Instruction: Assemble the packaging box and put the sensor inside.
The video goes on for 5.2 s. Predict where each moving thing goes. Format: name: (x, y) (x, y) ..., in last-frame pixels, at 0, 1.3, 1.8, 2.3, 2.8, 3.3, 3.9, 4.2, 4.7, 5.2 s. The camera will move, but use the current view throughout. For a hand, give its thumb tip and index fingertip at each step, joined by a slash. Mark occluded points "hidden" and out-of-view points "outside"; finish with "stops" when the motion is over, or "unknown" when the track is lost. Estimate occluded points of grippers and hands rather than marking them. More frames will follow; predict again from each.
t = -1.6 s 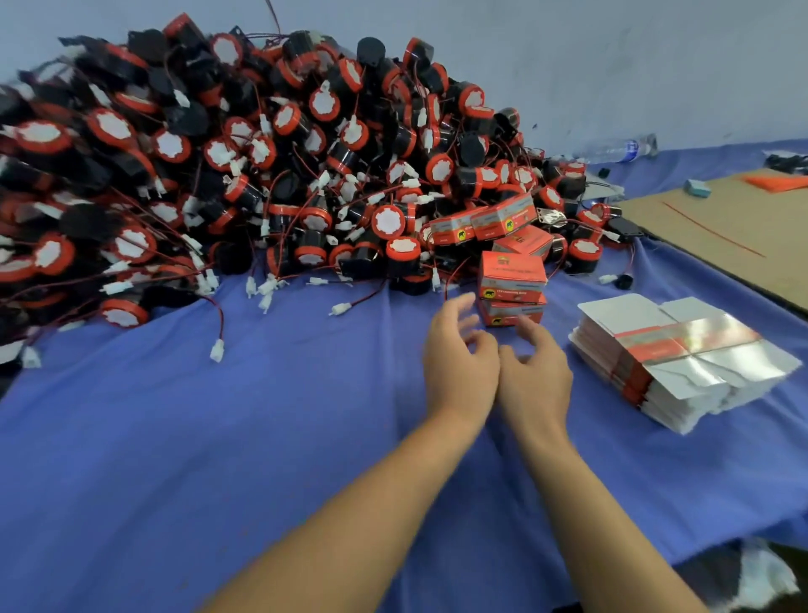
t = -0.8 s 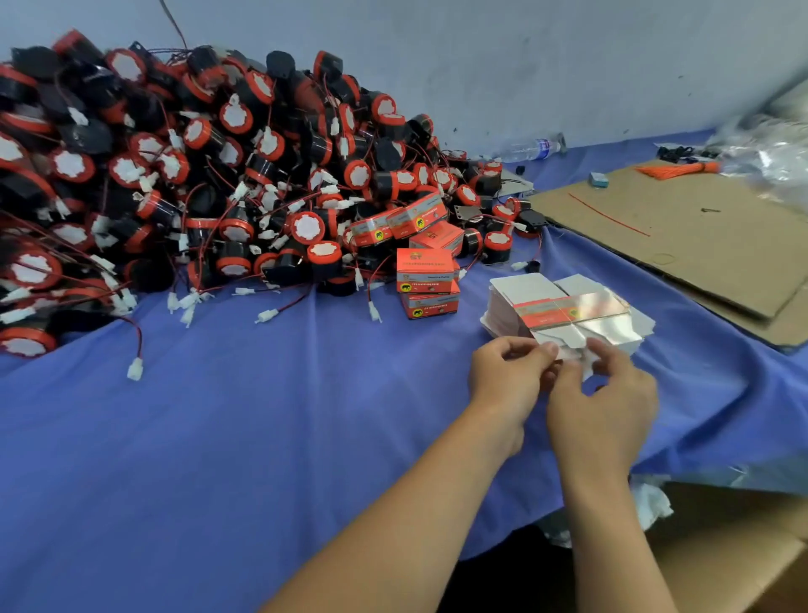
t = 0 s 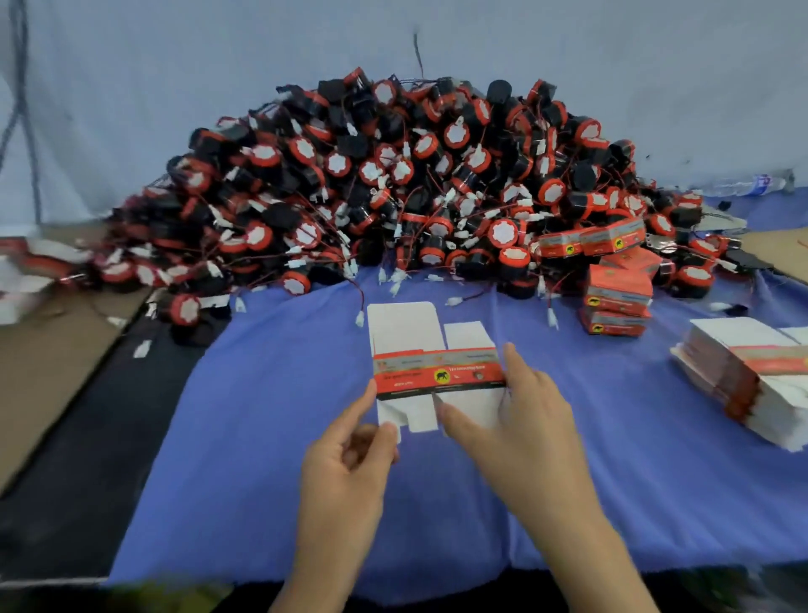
red and white packaging box: (437, 370) (352, 456) (349, 473) (344, 477) (344, 466) (346, 452) (349, 439) (352, 440) (349, 432) (365, 462)
left hand: (389, 426)/(378, 377) (305, 510)/(300, 412) (295, 529)/(302, 424) (290, 471)/(291, 421) (290, 465)/(291, 418) (254, 437)/(275, 453) (310, 471)/(287, 444) (316, 485)/(292, 467) (299, 474)/(256, 462) (300, 484)/(270, 462)
right hand: (437, 406)/(484, 351) (394, 390)/(348, 426) (356, 486)/(337, 447) (352, 458)/(329, 435) (353, 469)/(363, 429) (326, 471)/(361, 473) (328, 482)/(326, 434) (331, 486)/(333, 432) (317, 474)/(386, 403) (317, 504)/(363, 403)

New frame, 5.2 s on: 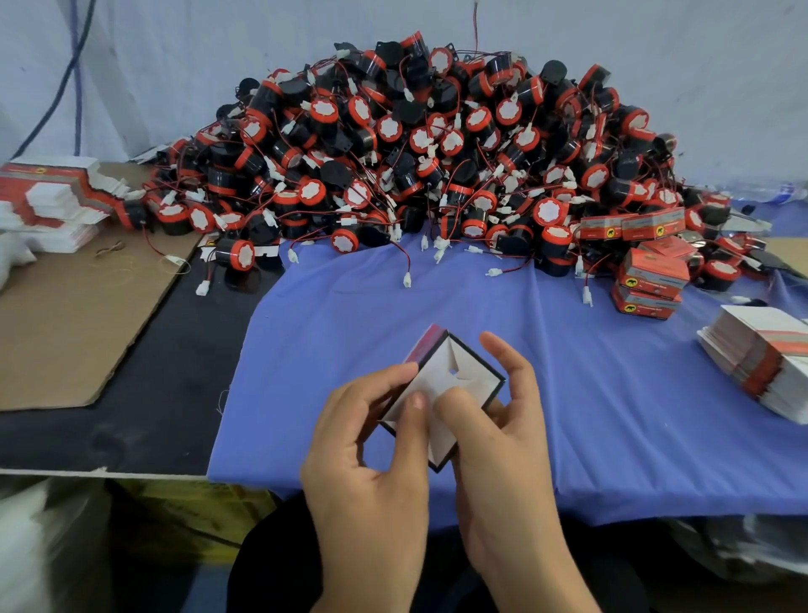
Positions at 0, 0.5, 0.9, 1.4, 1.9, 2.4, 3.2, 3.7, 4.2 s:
red and white packaging box: (441, 394) (455, 396) (450, 402) (438, 371) (436, 404) stops
red and black wired sensor: (345, 240) (345, 240) (345, 240) (345, 240) (345, 240) (345, 240) (340, 228) (411, 259) (432, 365)
left hand: (425, 390)/(411, 366) (442, 416)/(436, 393) (473, 452)/(407, 345) (468, 423)/(405, 361) (442, 439)/(402, 388) (356, 279)/(349, 262) (359, 220)/(339, 216) (427, 295)/(418, 227) (426, 392)/(431, 355)
right hand: (437, 409)/(471, 332) (443, 420)/(475, 335) (444, 411)/(488, 304) (473, 373)/(486, 332) (469, 397)/(463, 378) (435, 266)/(415, 275) (367, 265)/(354, 241) (456, 222)/(440, 224) (466, 303)/(471, 303)

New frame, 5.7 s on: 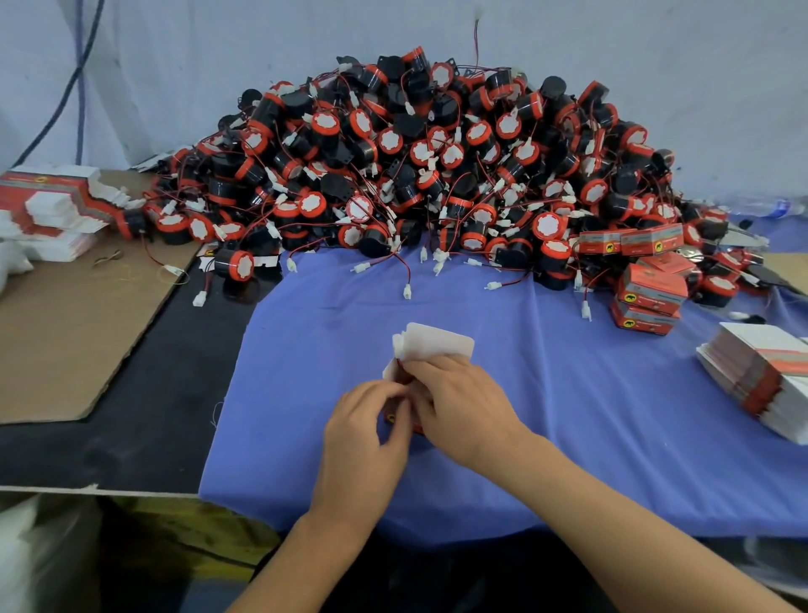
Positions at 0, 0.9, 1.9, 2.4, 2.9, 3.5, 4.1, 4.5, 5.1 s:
red and white packaging box: (419, 377) (422, 380) (431, 390) (432, 391) (425, 401) (423, 404) (418, 405) stops
red and black wired sensor: (404, 402) (407, 386) (430, 395) (430, 390) (426, 409) hidden hidden hidden hidden
left hand: (402, 406)/(409, 397) (393, 382)/(394, 369) (402, 395)/(385, 344) (403, 385)/(403, 395) (402, 394)/(403, 360) (407, 415)/(407, 378) (395, 409)/(400, 399) (401, 418)/(396, 404) (402, 417)/(403, 421)
right hand: (417, 384)/(403, 377) (411, 387)/(409, 386) (427, 402)/(435, 372) (477, 381)/(459, 375) (452, 413)/(458, 355) (443, 421)/(436, 378) (438, 413)/(433, 390) (443, 414)/(435, 392) (449, 459)/(420, 406)

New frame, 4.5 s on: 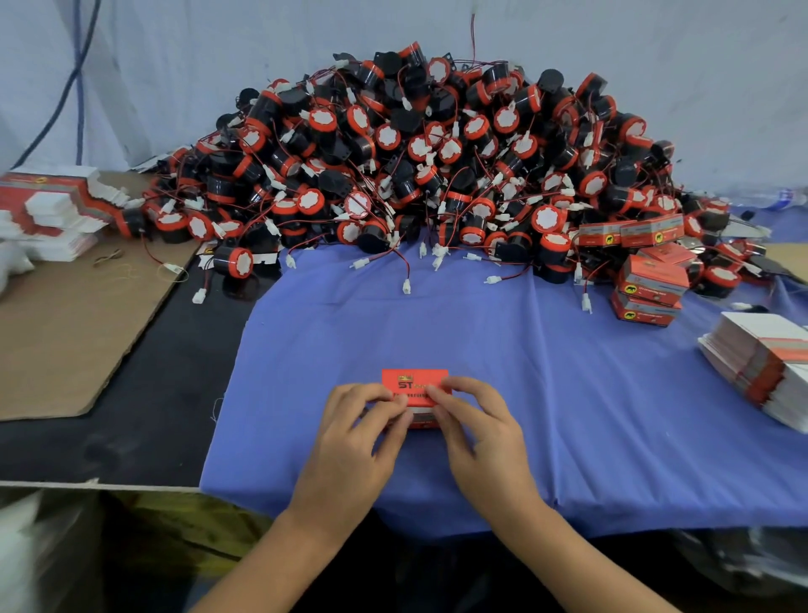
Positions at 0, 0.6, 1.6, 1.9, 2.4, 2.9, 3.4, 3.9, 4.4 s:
red and white packaging box: (414, 396) (415, 394) (667, 257) (662, 258) (665, 250) stops
red and white packaging box: (774, 348) (774, 348) (774, 348) (774, 348) (774, 348) outside outside (619, 317) (422, 355)
left hand: (400, 410)/(396, 396) (402, 409)/(403, 414) (639, 287)/(654, 252) (656, 282)/(654, 245) (715, 334)/(706, 339) (803, 370)/(798, 377) (798, 355)/(798, 343) (589, 344)/(623, 292) (403, 389)/(400, 321)
right hand: (443, 406)/(434, 384) (449, 451)/(420, 398) (670, 286)/(674, 251) (665, 289)/(668, 247) (726, 354)/(727, 323) outside outside (645, 346)/(712, 271) (438, 371)/(450, 303)

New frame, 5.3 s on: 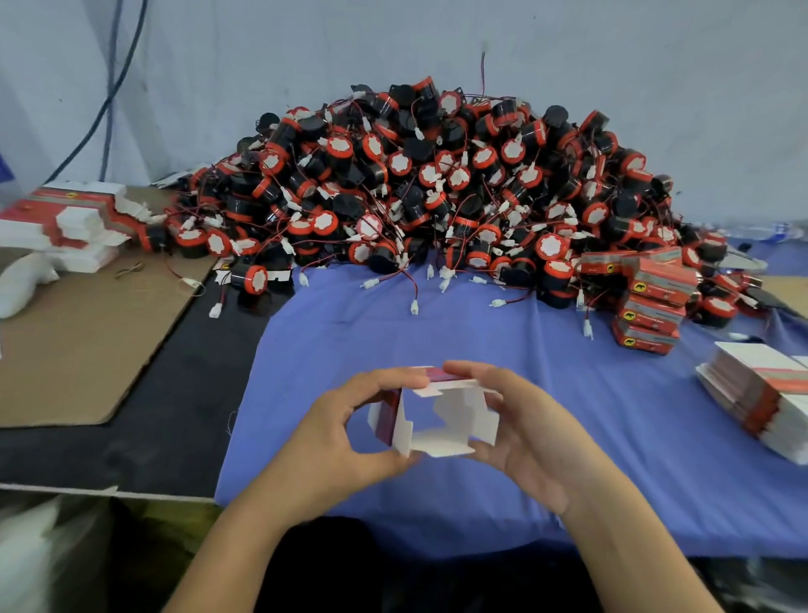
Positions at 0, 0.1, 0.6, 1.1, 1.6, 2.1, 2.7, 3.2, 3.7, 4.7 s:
red and white packaging box: (438, 412) (435, 417) (428, 423) (426, 423) (404, 412) (414, 409) stops
left hand: (413, 448)/(419, 376) (414, 451)/(415, 379) (412, 448)/(403, 378) (398, 413)/(397, 375) (387, 399)/(384, 368) (404, 440)/(405, 389) (397, 415)/(415, 374) (407, 422)/(419, 408) (409, 415)/(376, 372) (401, 420)/(413, 387)
right hand: (473, 373)/(444, 371) (459, 397)/(436, 383) (439, 408)/(432, 398) (438, 400)/(430, 388) (437, 412)/(437, 370) (441, 409)/(463, 410) (432, 436)/(448, 380) (428, 435)/(442, 398) (422, 428)/(464, 384) (421, 428)/(448, 391)

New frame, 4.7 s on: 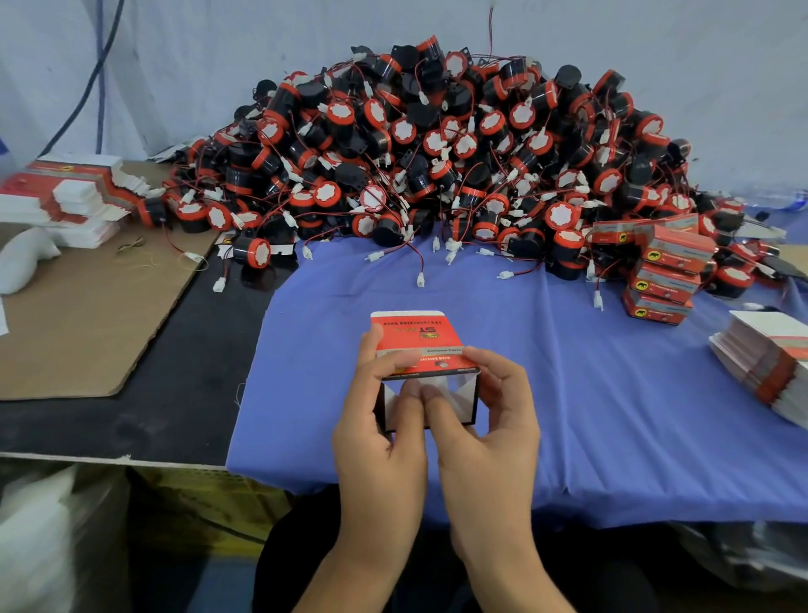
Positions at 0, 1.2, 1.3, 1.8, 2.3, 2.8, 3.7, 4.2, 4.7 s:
red and white packaging box: (425, 373) (433, 351) (438, 353) (435, 383) stops
red and black wired sensor: (389, 229) (389, 229) (389, 229) (389, 229) (389, 229) (388, 226) (418, 239) (429, 305) (436, 350)
left hand: (410, 387)/(422, 354) (429, 394)/(409, 346) (431, 395)/(408, 347) (390, 370)/(372, 342) (383, 264)/(375, 251) (391, 223)/(381, 228) (430, 270)/(413, 219) (443, 330)/(424, 288) (431, 380)/(428, 346)
right hand: (431, 396)/(458, 357) (447, 397)/(523, 316) (451, 401)/(466, 345) (492, 409)/(485, 370) (421, 268)/(419, 247) (406, 250)/(401, 233) (486, 249)/(478, 241) (544, 369)/(527, 385) (533, 317)/(545, 310)

